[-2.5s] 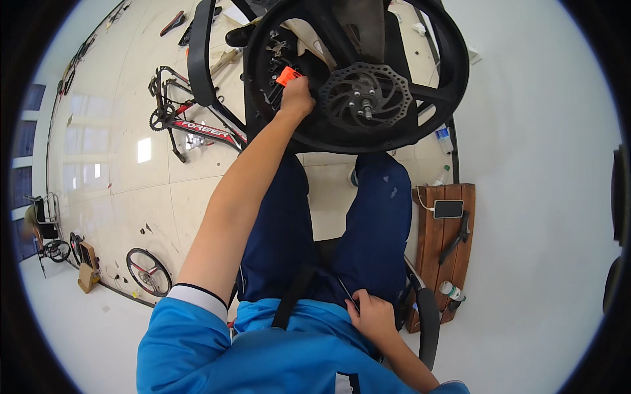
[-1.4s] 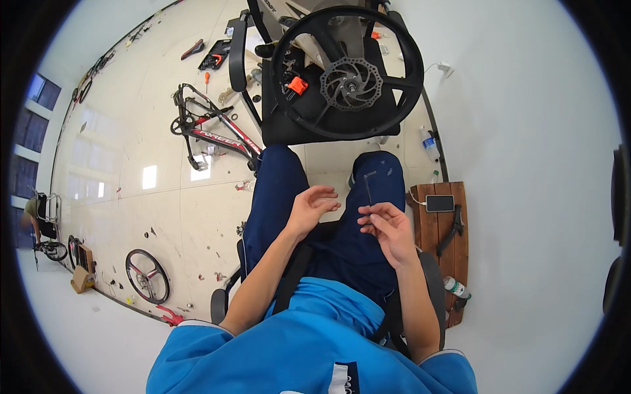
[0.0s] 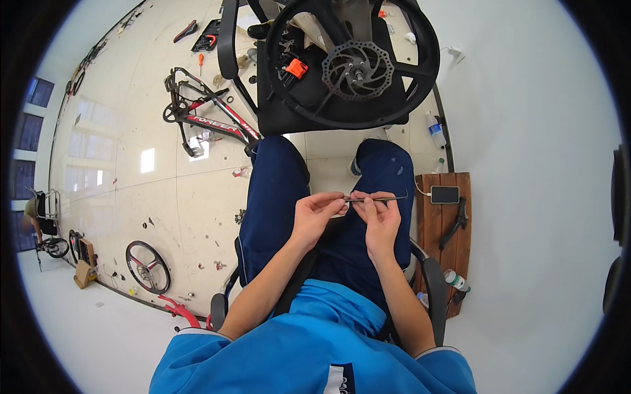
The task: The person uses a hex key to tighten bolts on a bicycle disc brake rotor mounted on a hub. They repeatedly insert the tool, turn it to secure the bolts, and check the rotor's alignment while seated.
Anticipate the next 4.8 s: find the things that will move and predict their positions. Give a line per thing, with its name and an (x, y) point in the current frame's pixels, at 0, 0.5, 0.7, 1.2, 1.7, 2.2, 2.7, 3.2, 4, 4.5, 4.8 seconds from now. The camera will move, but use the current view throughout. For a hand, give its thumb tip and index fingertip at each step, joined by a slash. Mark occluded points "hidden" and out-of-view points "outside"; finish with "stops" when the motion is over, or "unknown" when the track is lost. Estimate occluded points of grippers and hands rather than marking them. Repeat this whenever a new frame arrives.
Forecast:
long L-shaped hex key: (379, 199) (346, 170) (352, 173) (354, 179) (371, 199) (370, 198) (367, 189) (383, 131) (374, 102) (384, 109) (382, 115)
small rotor bolt: (346, 200) (319, 182) (322, 184) (322, 188) (337, 195) (335, 196) (343, 184) (376, 115) hidden hidden hidden
left hand: (340, 201)/(343, 196) (312, 182)/(316, 178) (313, 183)/(317, 178) (315, 188)/(319, 183) (331, 195)/(333, 191) (328, 196)/(330, 192) (335, 184)/(337, 179) (373, 103)/(378, 105) (367, 79)/(373, 86) (374, 86)/(383, 89) (374, 87)/(379, 90)
right hand: (368, 198)/(370, 195) (417, 293)/(403, 267) (450, 344)/(436, 323) outside outside (452, 355)/(426, 330) (380, 190)/(377, 163) (387, 138)/(386, 138) (375, 109)/(378, 118) (386, 102)/(371, 104) (388, 116)/(387, 110)

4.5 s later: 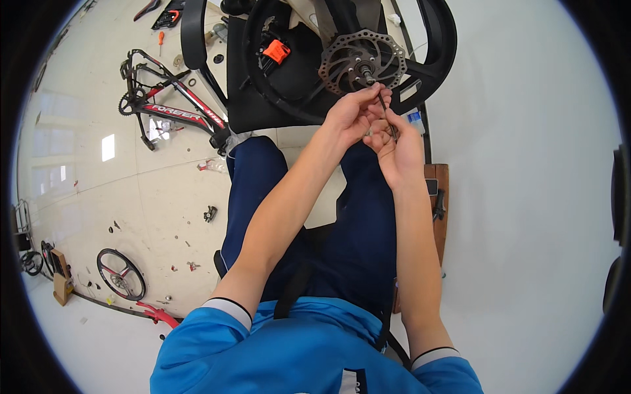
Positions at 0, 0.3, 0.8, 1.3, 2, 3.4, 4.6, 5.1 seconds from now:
left hand: (377, 84)/(385, 88) (374, 85)/(378, 88) (372, 84)/(376, 87) (375, 89)/(382, 92) (379, 97)/(388, 93) (373, 93)/(376, 101) (376, 94)/(384, 95) (381, 92)/(379, 101)
right hand: (391, 107)/(374, 108) (398, 129)/(394, 119) (375, 142)/(382, 127) (392, 134)/(391, 127) (403, 131)/(383, 140) (370, 151)/(378, 137) (404, 129)/(393, 129) (381, 143)/(383, 134)

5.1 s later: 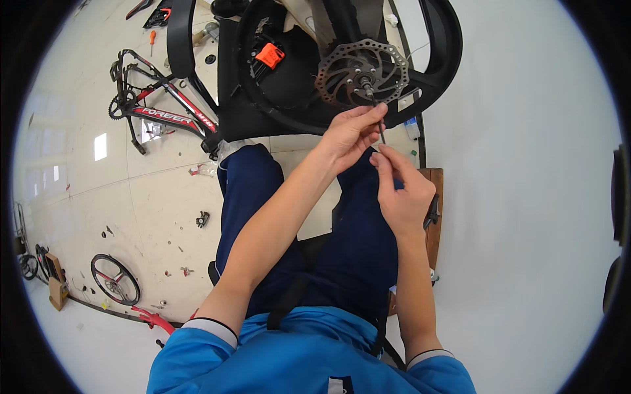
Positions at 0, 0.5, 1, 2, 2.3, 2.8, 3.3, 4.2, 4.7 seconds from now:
long L-shaped hex key: (382, 132) (384, 131) (383, 129) (368, 125) (371, 133) (369, 132) (336, 190) (336, 177) (376, 97)
left hand: (382, 104)/(378, 113) (379, 105)/(385, 106) (380, 104)/(386, 109) (358, 126)/(368, 128) (327, 154)/(335, 153) (324, 182)/(327, 186) (312, 178)/(321, 174) (327, 197)/(327, 189) (331, 196)/(331, 194)
right hand: (380, 160)/(383, 150) (398, 156)/(393, 146) (403, 169)/(398, 154) (374, 162)/(376, 155) (375, 153)/(375, 151) (369, 150)/(372, 150) (342, 183)/(342, 182) (336, 179)/(335, 173) (386, 106)/(382, 97)

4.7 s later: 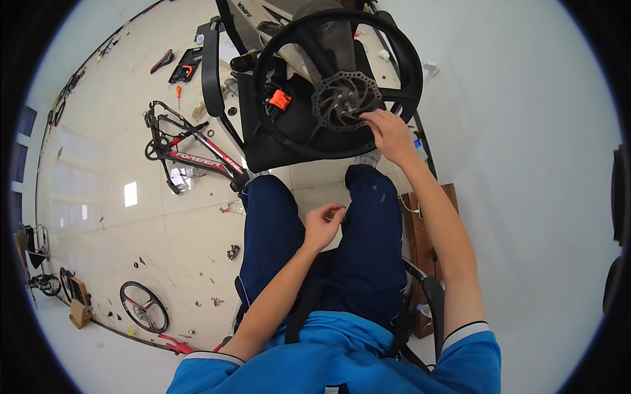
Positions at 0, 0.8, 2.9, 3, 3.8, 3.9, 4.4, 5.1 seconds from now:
long L-shaped hex key: (362, 117) (362, 117) (364, 114) (365, 114) (355, 120) (355, 125) (345, 130) (342, 140)
black bicycle wheel with disc brake rotor: (344, 96) (344, 96) (344, 96) (344, 96) (347, 95) (349, 95) (348, 99) (342, 111)
left hand: (342, 209)/(343, 208) (344, 207)/(345, 207) (348, 213)/(348, 213) (348, 214)/(348, 213) (360, 83)/(341, 82) (360, 84)/(342, 83) (359, 88)/(340, 89) (354, 107)/(334, 106)
right hand: (372, 123)/(367, 116) (375, 121)/(367, 115) (367, 119)/(370, 115) (367, 119)/(369, 115) (358, 125)/(362, 123) (357, 127)/(360, 126) (346, 131)/(348, 141) (338, 139)/(345, 153)

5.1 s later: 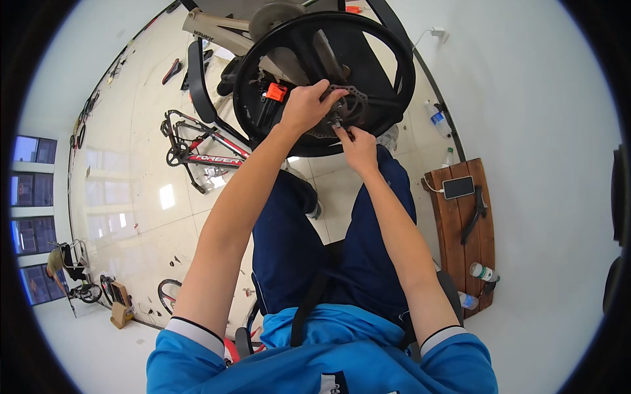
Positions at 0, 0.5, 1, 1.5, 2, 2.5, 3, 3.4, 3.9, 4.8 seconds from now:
long L-shaped hex key: (341, 127) (344, 117) (316, 88) (327, 100) (332, 98) (331, 98) (327, 94) (324, 91) (318, 87) (347, 72)
black bicycle wheel with disc brake rotor: (330, 98) (328, 85) (308, 56) (313, 64) (313, 64) (313, 61) (317, 65) stops
left hand: (344, 92)/(322, 95) (350, 83)/(325, 83) (324, 54)/(298, 54) (330, 55)/(299, 58) (337, 66)/(305, 59) (348, 73)/(323, 59) (350, 73)/(326, 66) (335, 40)/(328, 52) (342, 38)/(333, 61) (348, 36)/(330, 59)
right hand: (336, 127)/(348, 140) (338, 118)/(345, 129) (311, 89)/(321, 103) (330, 104)/(340, 120) (331, 99)/(361, 121) (328, 99)/(358, 120) (331, 95)/(359, 91) (326, 87)/(342, 75) (310, 102)/(332, 83) (329, 79)/(366, 83)

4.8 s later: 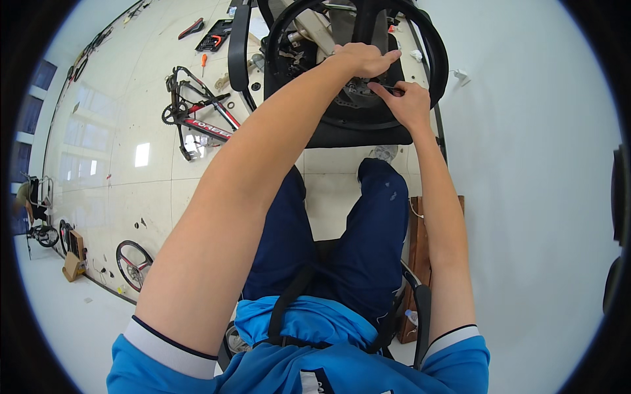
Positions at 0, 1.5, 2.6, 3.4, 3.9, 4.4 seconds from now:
long L-shaped hex key: (386, 87) (381, 84) (377, 83) (368, 94) (370, 91) (376, 82)
left hand: (399, 56)/(370, 69) (399, 55)/(371, 69) (358, 87)/(358, 76) (356, 83)/(360, 76) stops
right hand: (370, 88)/(398, 102) (371, 89)/(400, 96) (391, 93)/(394, 94) (375, 104)/(376, 102) (380, 99)/(382, 97) (389, 85)/(391, 83)

